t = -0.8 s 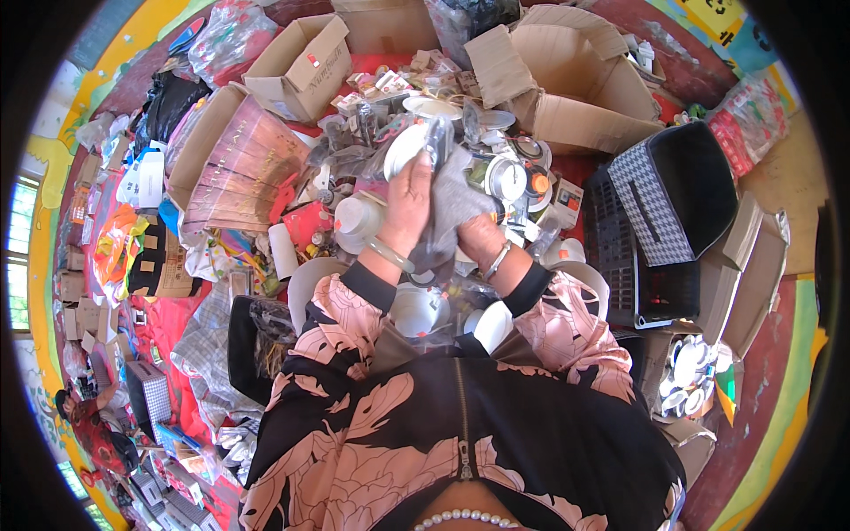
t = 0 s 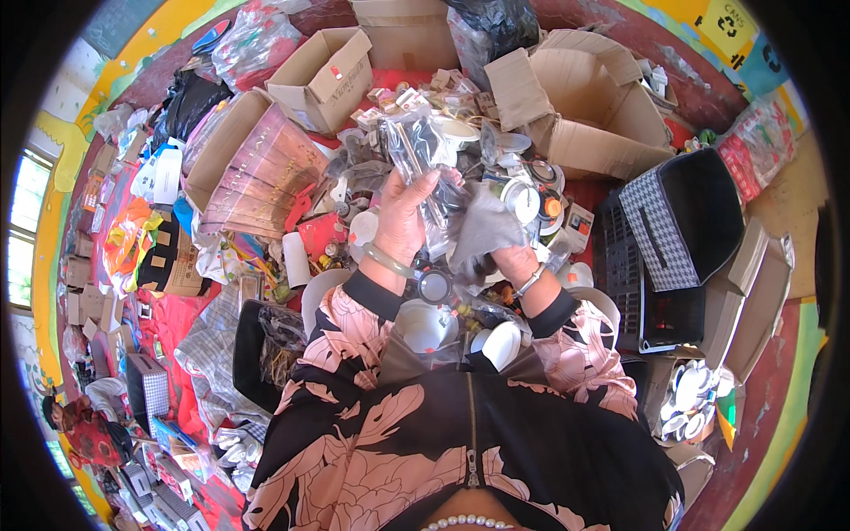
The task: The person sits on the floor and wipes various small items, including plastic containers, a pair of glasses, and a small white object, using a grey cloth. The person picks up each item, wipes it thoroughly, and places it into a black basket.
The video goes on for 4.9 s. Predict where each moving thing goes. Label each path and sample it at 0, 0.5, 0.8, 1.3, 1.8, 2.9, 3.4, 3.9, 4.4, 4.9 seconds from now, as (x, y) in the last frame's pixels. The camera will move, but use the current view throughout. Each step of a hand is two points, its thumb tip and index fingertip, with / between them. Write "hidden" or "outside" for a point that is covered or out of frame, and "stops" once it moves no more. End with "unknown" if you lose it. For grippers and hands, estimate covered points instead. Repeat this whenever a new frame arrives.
grey cloth: (483, 228) (473, 237) (491, 231) (468, 239) (464, 235) (467, 252) (514, 212) (495, 199) (502, 216) (519, 215)
dark glasses in clear plastic sleeve: (422, 166) (431, 168) (419, 175) (443, 180) (424, 181) (414, 209) (425, 214) (483, 241) (475, 247) (480, 197)
left hand: (433, 174)/(435, 160) (426, 169)/(436, 150) (392, 157)/(403, 140) (441, 178)/(448, 164) (407, 167)/(412, 153) (394, 170)/(398, 162) (409, 171)/(413, 159) (494, 257)/(499, 239) (467, 271)/(473, 251) (452, 206)/(455, 190)
right hand: (472, 213)/(465, 197) (469, 222)/(468, 206) (508, 198)/(495, 183) (460, 225)/(459, 220) (454, 237)/(450, 229) (453, 243)/(450, 236) (549, 205)/(518, 181) (521, 186)/(513, 179) (498, 230)/(498, 208) (533, 184)/(523, 181)

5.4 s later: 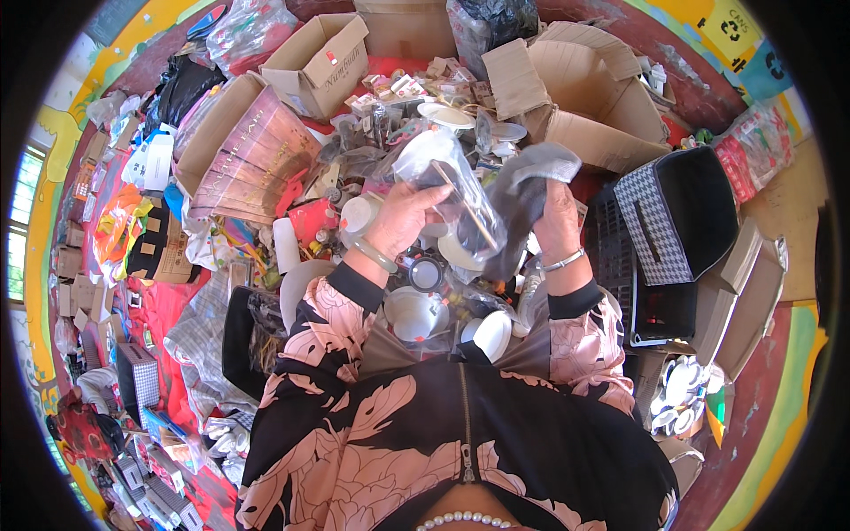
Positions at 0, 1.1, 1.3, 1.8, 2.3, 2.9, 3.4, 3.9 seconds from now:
grey cloth: (522, 192) (563, 255) (540, 249) (544, 253) (535, 250) (529, 250) (576, 254) (544, 267)
dark glasses in clear plastic sleeve: (461, 206) (201, 342) (256, 367) (288, 359) (302, 354) hidden hidden hidden
left hand: (447, 186)/(455, 178) (191, 344)/(191, 338) (249, 369)/(252, 368) (277, 370)/(281, 367) (283, 366)/(289, 361) (257, 225)/(263, 232) (394, 164)/(387, 165) (356, 151)/(360, 151)
right hand: (554, 168)/(531, 161) (596, 202)/(583, 199) (576, 223)/(581, 198) (571, 200)/(567, 198) (569, 208)/(559, 209) (579, 223)/(547, 205) (603, 257)/(585, 242) (585, 267)/(579, 249)

